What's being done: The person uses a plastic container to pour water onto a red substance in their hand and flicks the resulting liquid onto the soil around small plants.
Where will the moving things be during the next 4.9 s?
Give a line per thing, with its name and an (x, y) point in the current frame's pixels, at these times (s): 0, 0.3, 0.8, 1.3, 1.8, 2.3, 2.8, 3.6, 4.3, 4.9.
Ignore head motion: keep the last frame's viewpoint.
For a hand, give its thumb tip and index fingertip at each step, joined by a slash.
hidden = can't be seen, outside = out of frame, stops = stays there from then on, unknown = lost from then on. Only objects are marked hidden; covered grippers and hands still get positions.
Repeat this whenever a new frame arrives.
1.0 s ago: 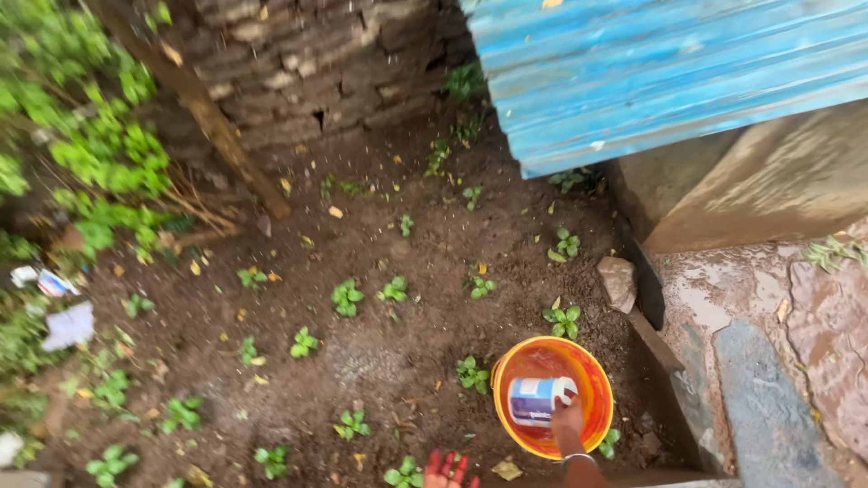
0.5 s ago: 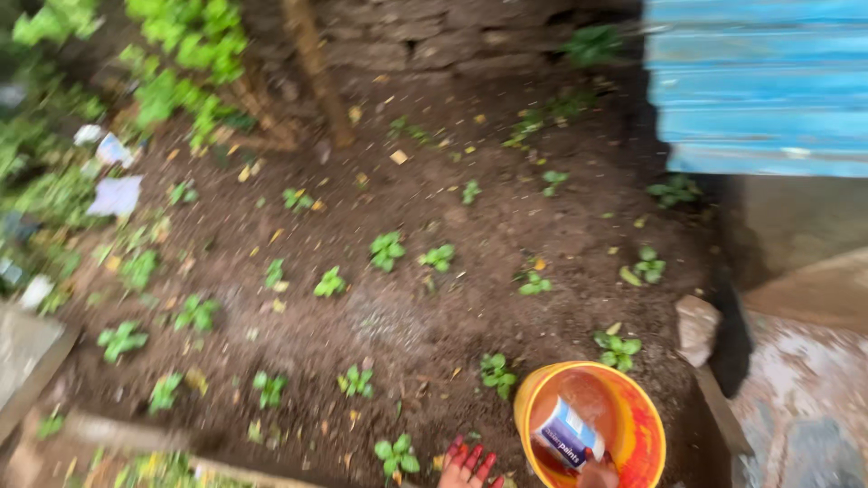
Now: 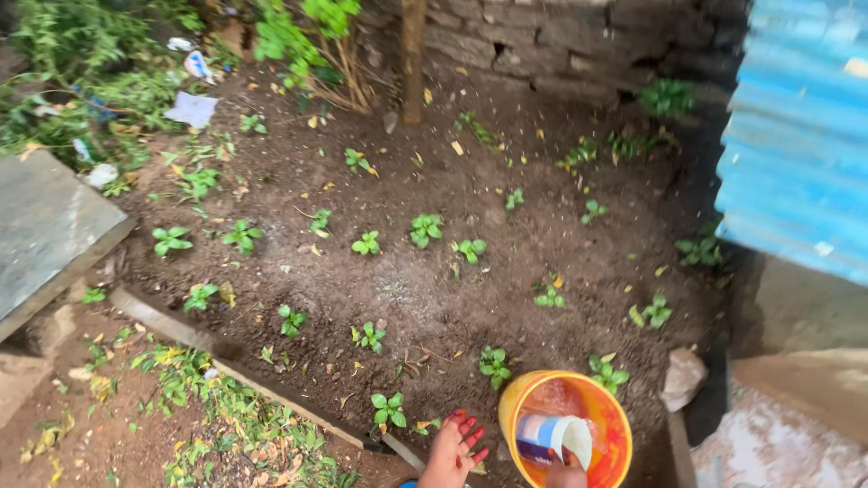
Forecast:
blue and white plastic paint container: (553, 441) (577, 429) (547, 271) (446, 190) (354, 228) (315, 229) (300, 238) (329, 213) (395, 199) (394, 199)
left hand: (457, 412)/(463, 408) (473, 387)/(476, 383) (492, 286)/(522, 288) (390, 215)/(442, 186) (312, 262)/(333, 236) (266, 270)/(296, 235) (254, 281)/(288, 246) (280, 248)/(313, 217) (345, 219)/(376, 199) (346, 224)/(375, 204)
right hand: (545, 433)/(559, 427) (564, 427)/(573, 416) (580, 298)/(585, 280) (478, 201)/(475, 176) (404, 146)/(397, 154) (365, 157)/(352, 161) (340, 173)/(328, 176) (357, 137)/(341, 143) (450, 142)/(443, 140) (447, 143)/(439, 140)

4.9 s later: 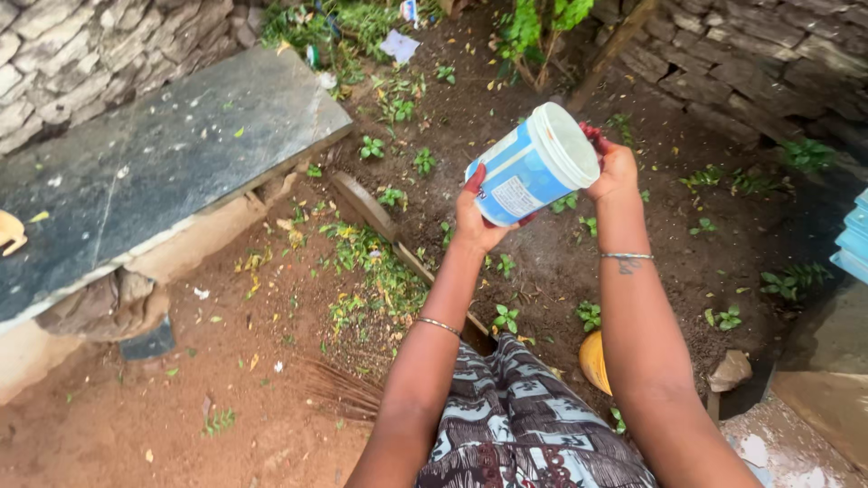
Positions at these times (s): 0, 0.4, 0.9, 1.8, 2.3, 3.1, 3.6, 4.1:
blue and white plastic paint container: (532, 165) (515, 164) (502, 165) (538, 173) (590, 185) (607, 196) (596, 200) (577, 202)
left hand: (476, 167)/(508, 161) (453, 172)/(493, 161) (442, 174)/(479, 161) (478, 168)/(511, 161) (529, 173)/(564, 171) (543, 184)/(583, 183) (536, 190)/(569, 187) (519, 193)/(549, 189)
right hand: (600, 136)/(595, 129) (575, 154)/(561, 144) (550, 182)/(543, 182) (624, 141)/(620, 137) (663, 179)/(660, 173) (669, 271)/(651, 262) (676, 271)/(659, 265) (668, 193)/(660, 185)

